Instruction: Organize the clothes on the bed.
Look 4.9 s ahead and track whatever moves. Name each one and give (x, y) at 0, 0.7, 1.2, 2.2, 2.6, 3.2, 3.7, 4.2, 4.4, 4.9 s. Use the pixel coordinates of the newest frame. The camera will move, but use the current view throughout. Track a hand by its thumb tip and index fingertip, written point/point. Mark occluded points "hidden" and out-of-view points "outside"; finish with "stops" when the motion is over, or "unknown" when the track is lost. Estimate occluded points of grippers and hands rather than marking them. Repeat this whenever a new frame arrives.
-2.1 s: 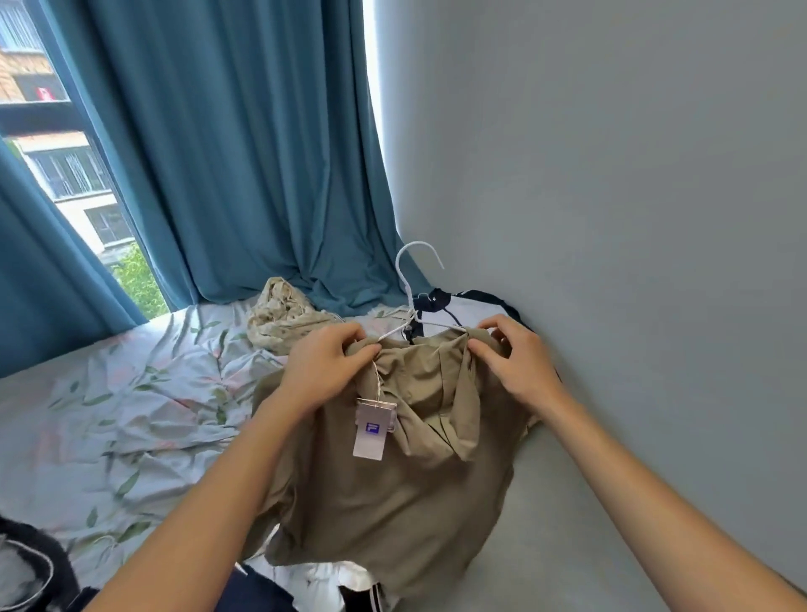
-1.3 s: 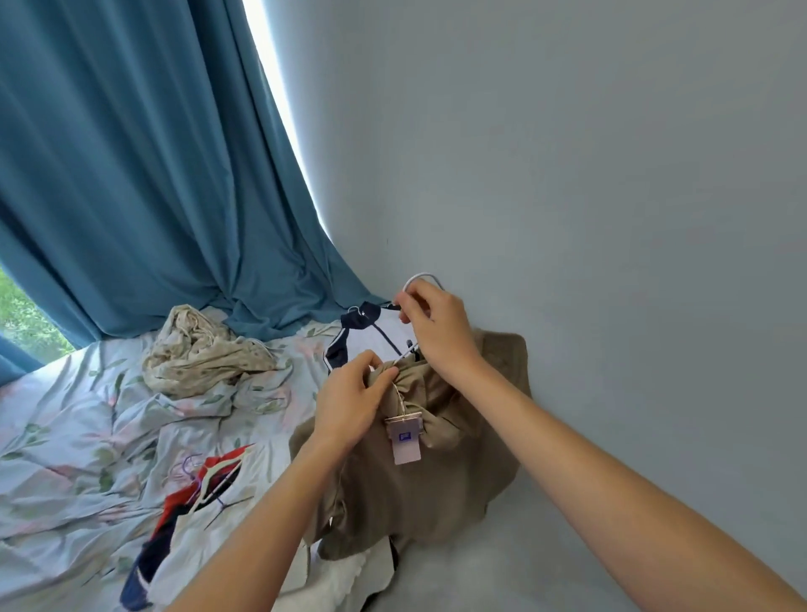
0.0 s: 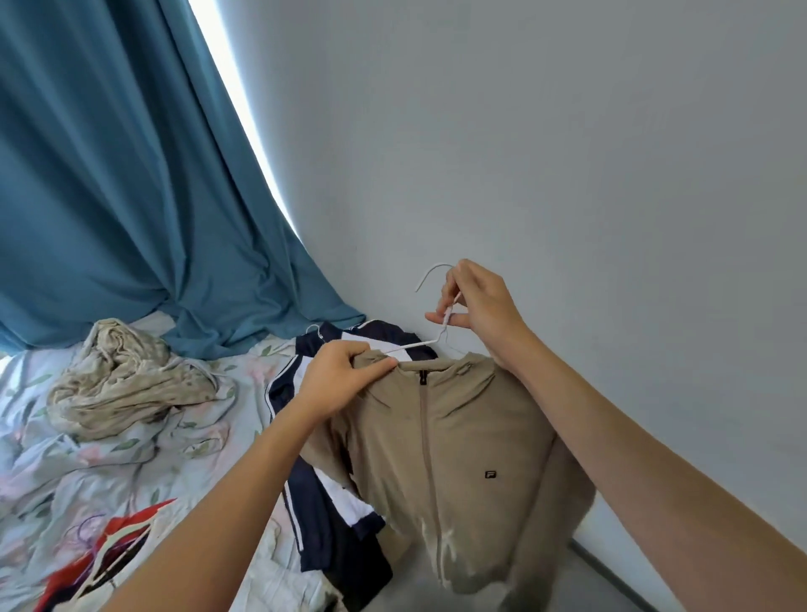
khaki zip jacket on hanger: (460, 467) (414, 444) (385, 413) (366, 413) stops
left hand: (394, 357)/(353, 374) (375, 376)/(369, 391) (314, 320)/(310, 334) (292, 396)/(283, 396) (216, 473)/(204, 476) outside outside outside outside outside
right hand: (455, 270)/(450, 296) (437, 345)/(451, 356) (372, 297)/(382, 306) (336, 352)/(330, 348) (264, 418)/(258, 412) (174, 569)/(169, 556) (182, 590)/(184, 569) (186, 604)/(191, 590) (187, 611)/(196, 591) outside

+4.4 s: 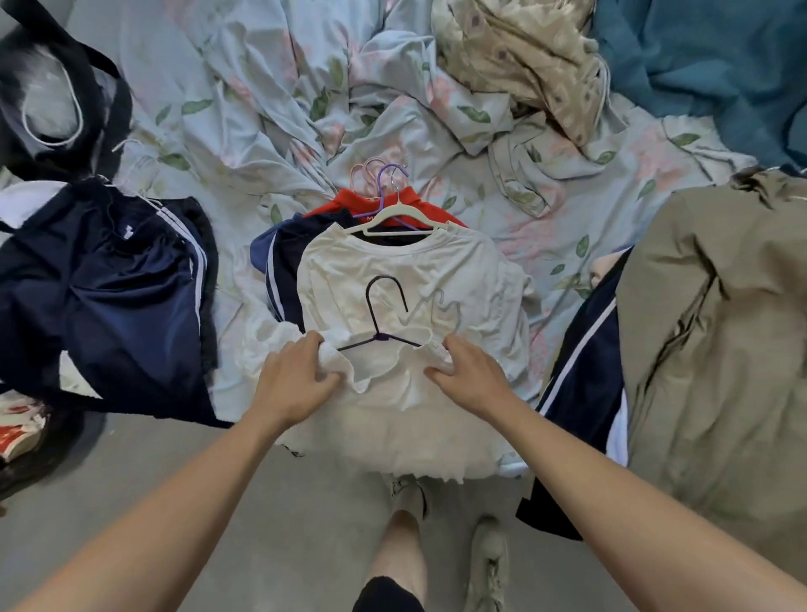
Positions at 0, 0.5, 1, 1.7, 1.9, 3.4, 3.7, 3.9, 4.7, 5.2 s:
white ruffled skirt on hanger: (385, 410) outside outside outside outside (94, 310) (119, 277) stops
cream top on hanger: (422, 290) (422, 290) (422, 290) (422, 290) (422, 290) (422, 290) (422, 290) (422, 290) (422, 290) (387, 326)
left hand: (335, 372)/(322, 357) outside unknown
right hand: (428, 366)/(446, 356) outside/(472, 552) unknown

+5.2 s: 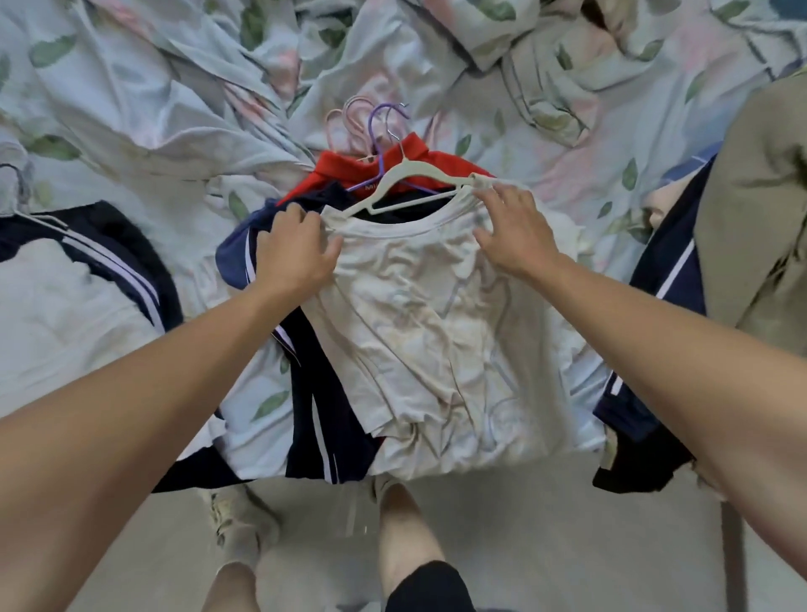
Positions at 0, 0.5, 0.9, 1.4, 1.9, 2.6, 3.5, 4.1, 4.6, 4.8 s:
cream top on hanger: (435, 334) (439, 335) (435, 398) outside outside outside outside outside outside outside
left hand: (335, 235)/(314, 231) (341, 244)/(315, 265) (310, 290)/(273, 312) unknown
right hand: (480, 230)/(481, 193) (490, 203)/(500, 199) (567, 253)/(565, 268) unknown

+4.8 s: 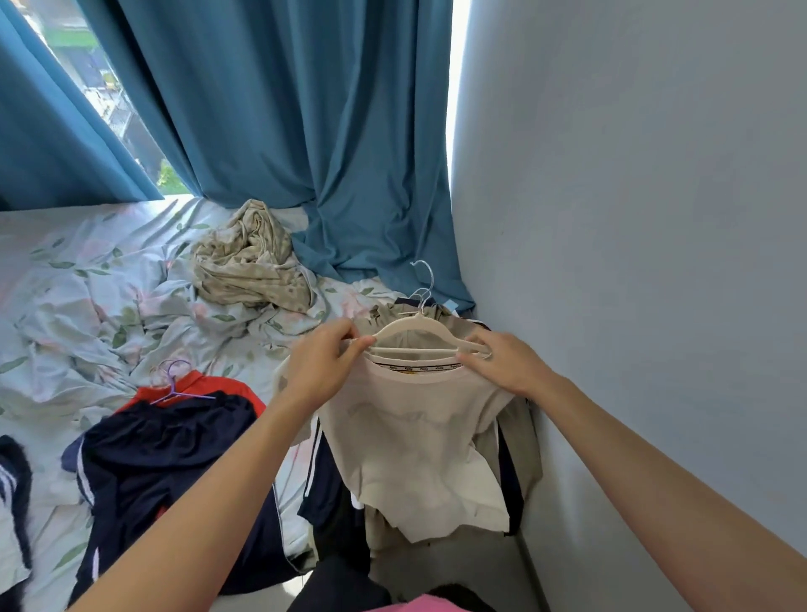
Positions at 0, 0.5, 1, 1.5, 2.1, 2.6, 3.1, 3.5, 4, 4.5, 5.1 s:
cream top on hanger: (422, 442) (428, 440) (420, 442) (414, 438) (420, 401) stops
navy track pants on purple hanger: (164, 473) (164, 473) (164, 473) (164, 473) (164, 473) (164, 473) (196, 482) (194, 491) (183, 513) outside outside
left hand: (370, 335)/(355, 350) (366, 347)/(359, 350) (385, 332)/(381, 337) (378, 346)/(377, 339) (247, 422)/(237, 412) (138, 459)/(129, 448) (142, 434)/(131, 409) (139, 448)/(128, 435) (119, 491)/(88, 518) outside outside
right hand: (457, 355)/(467, 357) (459, 340)/(489, 352) (462, 327)/(472, 336) (444, 343)/(442, 332) (324, 383)/(321, 368) (218, 416)/(222, 400) (212, 411)/(224, 392) (207, 417)/(215, 405) (192, 460)/(213, 453) outside/(25, 606) outside

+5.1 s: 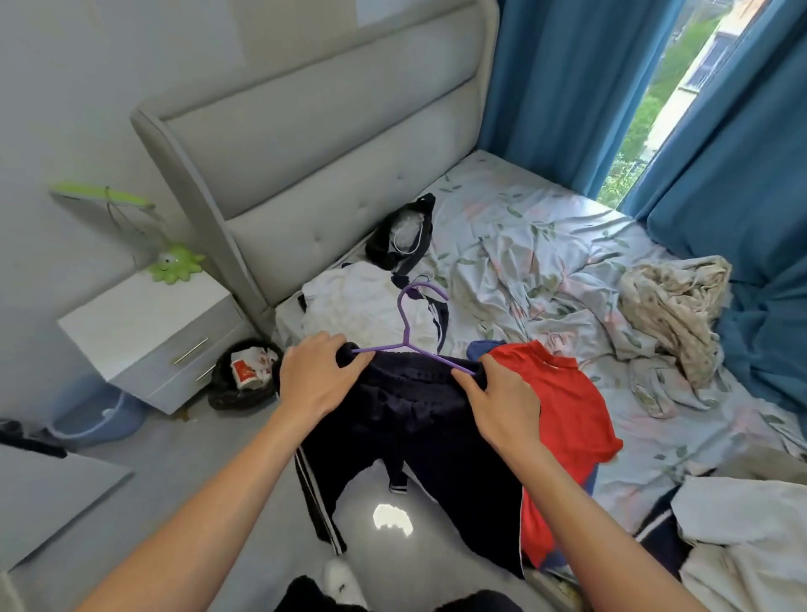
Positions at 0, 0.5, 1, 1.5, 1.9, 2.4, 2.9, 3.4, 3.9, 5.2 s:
navy track pants on purple hanger: (410, 429) (388, 333) (384, 306) (385, 347) (384, 330) stops
red turtleneck top on hanger: (561, 410) (561, 410) (561, 410) (561, 410) (561, 410) (561, 410) (526, 444) (525, 454) (523, 412) outside
left hand: (371, 349)/(347, 367) (361, 245)/(335, 261) (383, 240)/(372, 225) (388, 289)/(394, 271) (445, 313)/(449, 299) (527, 359)/(521, 345) (527, 363)/(523, 352) (513, 380)/(507, 378) (527, 346)/(512, 346) outside
right hand: (457, 368)/(485, 389) (422, 272)/(442, 292) (424, 246)/(434, 261) (428, 302)/(441, 301) (473, 337)/(485, 333) (572, 389)/(585, 380) (575, 387)/(583, 388) (565, 427)/(568, 428) (589, 417)/(593, 431) outside

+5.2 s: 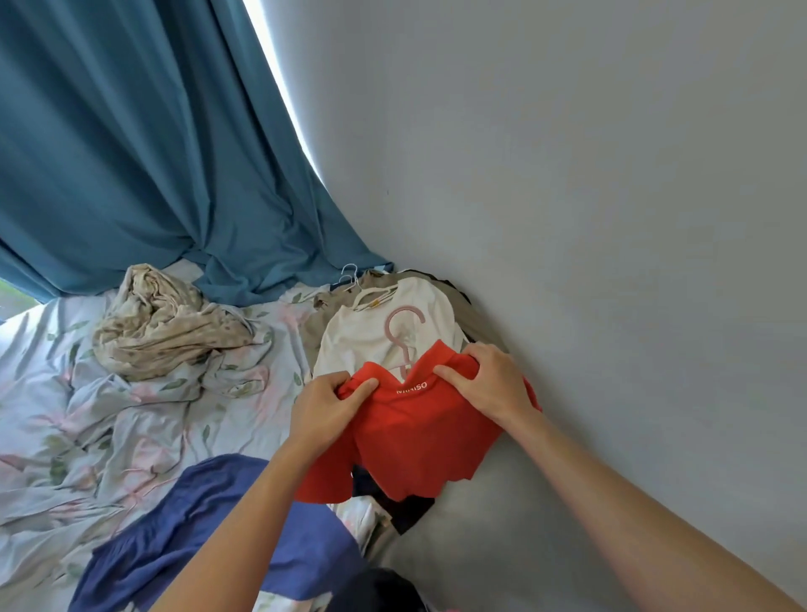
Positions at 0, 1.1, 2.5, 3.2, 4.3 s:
red turtleneck top on hanger: (410, 435) (410, 319) (321, 397) hidden hidden
blue pants on pink hanger: (214, 536) (214, 536) (214, 536) (221, 548) outside
left hand: (372, 377)/(338, 401) (356, 296)/(352, 296) (175, 569)/(150, 563) (135, 555)/(134, 565) outside
right hand: (435, 363)/(461, 371) (398, 274)/(408, 277) (217, 509)/(206, 482) (198, 490)/(208, 487) outside

